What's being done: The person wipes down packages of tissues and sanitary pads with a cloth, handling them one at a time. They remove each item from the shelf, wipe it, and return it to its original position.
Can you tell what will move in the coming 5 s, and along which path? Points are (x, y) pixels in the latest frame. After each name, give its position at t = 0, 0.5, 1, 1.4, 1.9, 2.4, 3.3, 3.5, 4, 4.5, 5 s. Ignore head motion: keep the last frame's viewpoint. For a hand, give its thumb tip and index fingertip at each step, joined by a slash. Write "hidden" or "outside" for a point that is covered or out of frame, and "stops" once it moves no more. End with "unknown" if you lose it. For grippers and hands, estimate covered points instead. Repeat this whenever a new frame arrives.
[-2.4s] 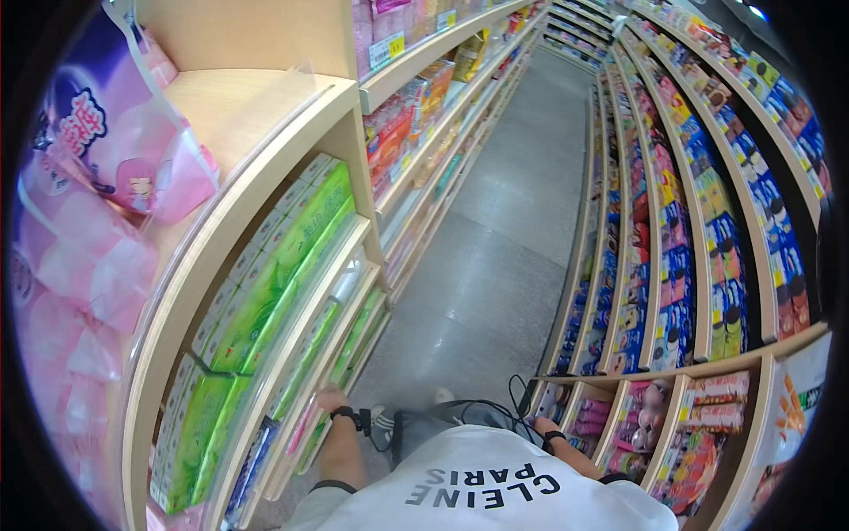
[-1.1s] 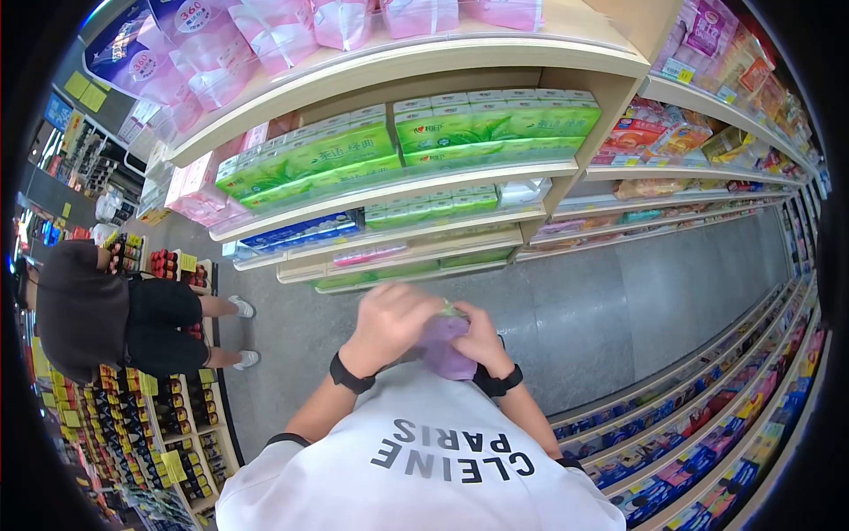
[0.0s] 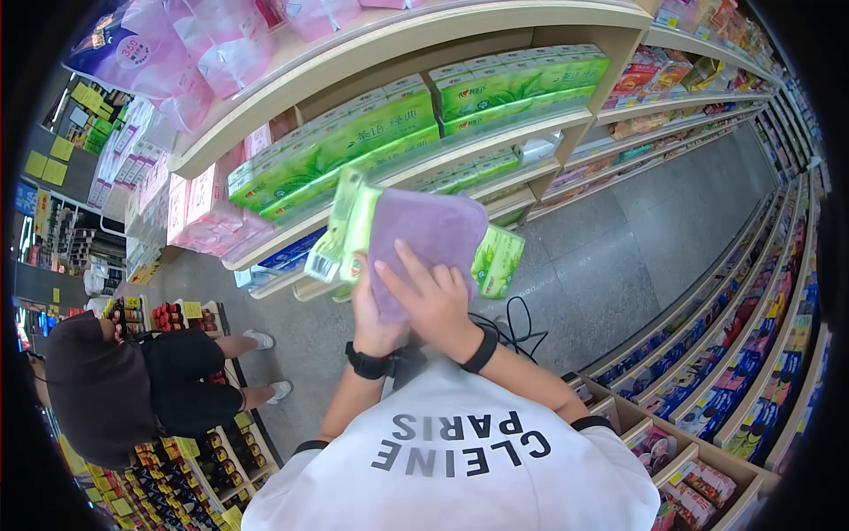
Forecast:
purple cloth: (427, 242) (477, 255) (511, 243) (515, 258) (521, 283) (440, 293) (378, 245) (364, 256) (423, 312) (466, 330) (448, 304)
long green tissue pack: (371, 231) (388, 249) (383, 254) (402, 267) (397, 260) (361, 286) (353, 260) (329, 263) (350, 295) (335, 275) (464, 453)
left hand: (356, 262)/(383, 242) (321, 266)/(351, 229) (278, 277)/(307, 236) (266, 273)/(294, 235) (283, 251)/(317, 222) (283, 271)/(326, 227) (410, 306)/(394, 238) (400, 310)/(394, 240) (328, 317)/(347, 259) (349, 333)/(357, 264) (373, 395)/(375, 272)
right hand: (408, 292)/(382, 267) (457, 294)/(442, 275) (486, 279)/(484, 251) (514, 267)/(509, 251) (504, 295)/(514, 263) (462, 344)/(441, 316) (381, 326)/(363, 249) (363, 343)/(335, 277) (432, 355)/(411, 323) (459, 325)/(452, 313) (465, 311)/(459, 302)

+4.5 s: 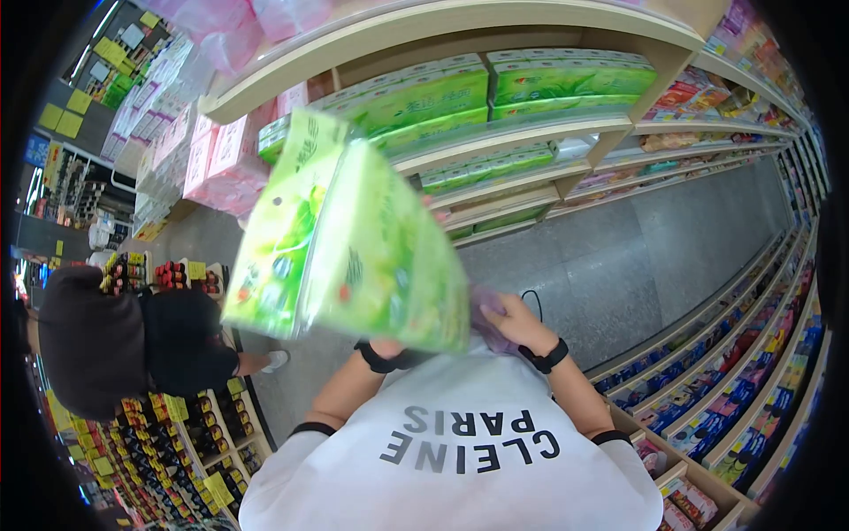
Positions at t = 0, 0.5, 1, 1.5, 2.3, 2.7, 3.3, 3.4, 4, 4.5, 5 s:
purple cloth: (488, 319) (475, 290) (546, 254) (523, 236) (457, 277) (478, 282) (442, 350) (449, 347) (444, 279) (426, 225) (468, 244)
long green tissue pack: (371, 246) (501, 444) (351, 256) (460, 244) (313, 271) (325, 278) (300, 235) (299, 238) (414, 191) (388, 175) (363, 194)
left hand: (383, 308)/(394, 236) (412, 377)/(421, 246) (334, 349)/(390, 194) (488, 317)/(468, 220) (247, 317)/(270, 215) (223, 305)/(243, 216) (265, 287)/(263, 234) (249, 303)/(269, 234) (414, 265)/(401, 225) (439, 266)/(441, 231) (343, 235)/(376, 203)
right hand: (482, 312)/(475, 300) (492, 299)/(485, 289) (573, 270)/(567, 261) (510, 321)/(517, 248) (476, 336)/(452, 295) (476, 313)/(484, 270) (454, 286)/(445, 270) (452, 280)/(444, 263) (437, 279)/(437, 252) (399, 293)/(371, 255) (455, 301)/(428, 268)

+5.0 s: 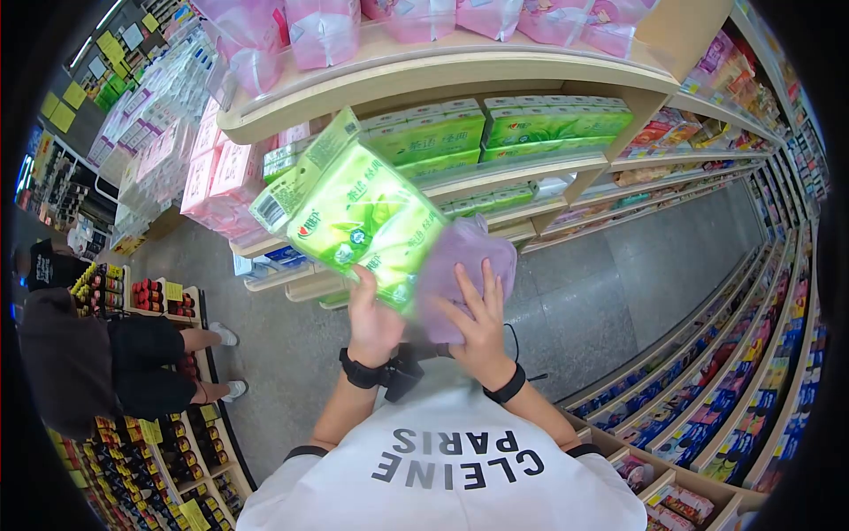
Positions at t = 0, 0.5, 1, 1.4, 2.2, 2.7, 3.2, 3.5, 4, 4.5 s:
purple cloth: (464, 275) (480, 330) (490, 323) (533, 278) (456, 306) (519, 295) (441, 273) (454, 342) (429, 292) (468, 345)
long green tissue pack: (371, 226) (372, 233) (373, 239) (459, 230) (404, 225) (475, 293) (447, 340) (353, 290) (364, 278) (344, 272)
right hand: (451, 328)/(429, 296) (483, 306)/(477, 297) (484, 299)/(484, 286) (552, 290)/(568, 273) (443, 311)/(453, 290) (531, 286)/(542, 264) (454, 340)/(449, 312) (450, 341)/(442, 326) (429, 330)/(428, 303) (448, 340)/(452, 300)

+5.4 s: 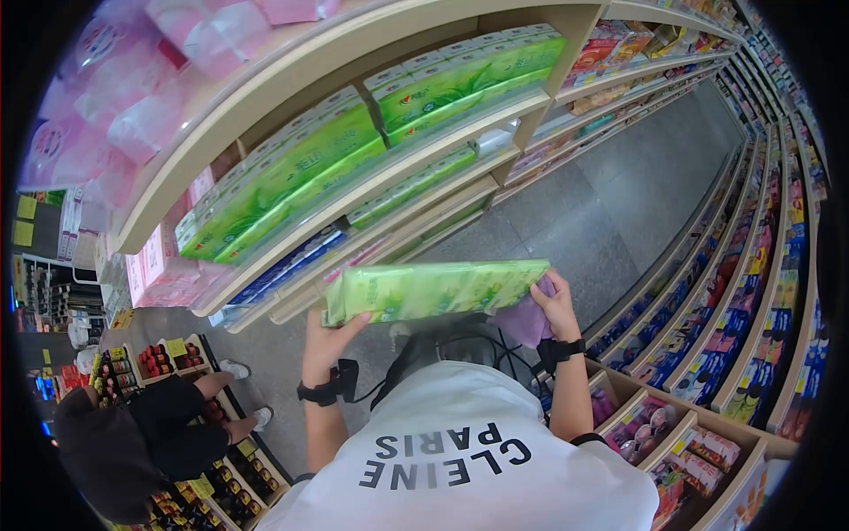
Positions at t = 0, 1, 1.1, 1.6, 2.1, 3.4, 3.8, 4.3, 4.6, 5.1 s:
purple cloth: (525, 316) (560, 305) (549, 291) (515, 271) (529, 279) (570, 266) (521, 227) (491, 200) (477, 222) (481, 243)
long green tissue pack: (438, 289) (515, 256) (502, 249) (473, 239) (495, 241) (554, 223) (479, 220) (444, 210) stops
long green tissue pack: hidden hidden hidden (441, 195) (441, 195) (463, 254) (458, 289) (456, 290) (447, 284) (449, 281)
left hand: (366, 316)/(359, 297) (454, 264)/(446, 255) (444, 258)/(436, 243) (424, 233)/(413, 221) (423, 228)/(415, 220) (426, 271)/(431, 263) (428, 297)/(431, 292) (426, 301)/(427, 297) (421, 296)/(420, 293) (430, 289)/(430, 285)
right hand: (532, 285)/(530, 270) (564, 277)/(564, 273) (551, 269)/(553, 264) (522, 257)/(524, 253) (543, 267)/(547, 259) (590, 264)/(594, 258) (525, 219)/(528, 214) (479, 185)/(485, 178) (471, 233)/(470, 221) (505, 230)/(503, 226)

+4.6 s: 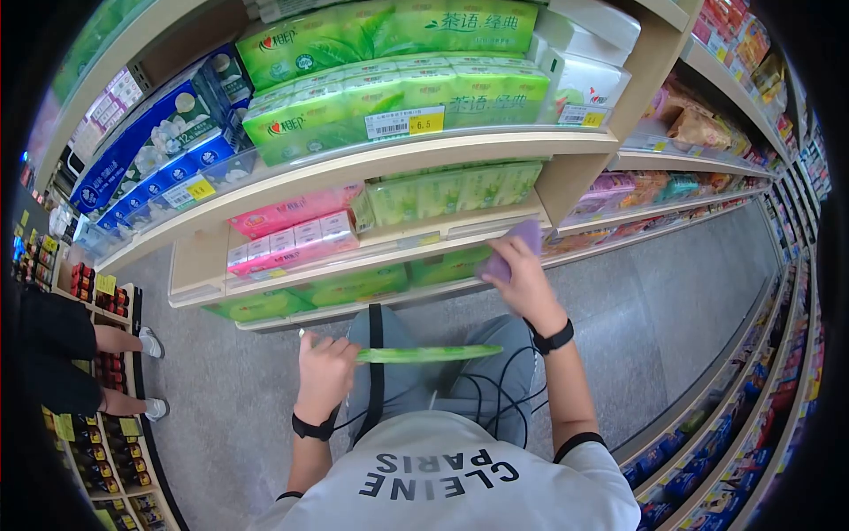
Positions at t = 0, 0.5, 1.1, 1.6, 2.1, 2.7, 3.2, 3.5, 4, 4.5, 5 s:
purple cloth: (512, 250) (509, 295) (520, 313) (502, 316) (473, 316) (475, 326) (510, 303) (428, 333) (437, 330) (490, 351) (507, 332)
long green tissue pack: (414, 354) (419, 350) (420, 352) (421, 352) (415, 344) (414, 338) (417, 326) (468, 296) (465, 286) (444, 297) (447, 296)
left hand: (356, 360)/(356, 353) (379, 353)/(380, 346) (385, 355)/(385, 348) (400, 356)/(402, 352) (398, 349)/(421, 327) (401, 343)/(430, 308) (382, 336)/(389, 311) (406, 341)/(399, 328) (409, 342)/(406, 325) (388, 331)/(381, 316) (365, 350)/(390, 299)
right hand: (493, 269)/(498, 244) (563, 278)/(561, 269) (535, 317)/(534, 302) (534, 321)/(531, 296) (482, 343)/(476, 324) (499, 343)/(484, 336) (532, 334)/(529, 313) (428, 368)/(430, 326) (435, 361)/(434, 326) (507, 362)/(497, 337) (510, 333)/(506, 317)

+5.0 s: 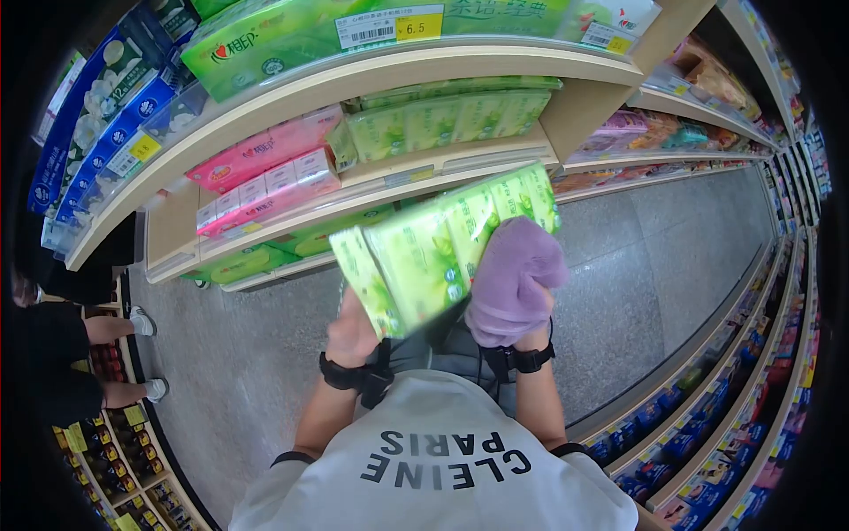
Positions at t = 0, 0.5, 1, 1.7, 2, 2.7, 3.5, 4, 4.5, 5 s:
purple cloth: (515, 281) (487, 202) (470, 157) (416, 181) (539, 150) (506, 301) (452, 259) (401, 206) (459, 168) (478, 149)
long green tissue pack: (448, 243) (409, 196) (416, 190) (421, 187) (423, 187) (450, 261) (415, 193) (425, 191) (412, 192) (416, 193)
left hand: (351, 316)/(378, 248) (352, 235)/(340, 226) (364, 221)/(353, 213) (364, 224)/(357, 215) (370, 227)/(361, 219) (390, 300)/(374, 286) (353, 241)/(344, 224) (365, 248)/(352, 227) (363, 238)/(355, 219) (367, 236)/(354, 217)
right hand: (518, 283)/(512, 263) (486, 219)/(498, 170) (470, 189)/(453, 163) (432, 218)/(406, 205) (542, 181)/(531, 155) (486, 295)/(487, 233) (482, 277)/(446, 223) (404, 228)/(388, 216) (459, 198)/(440, 175) (479, 174)/(465, 169)

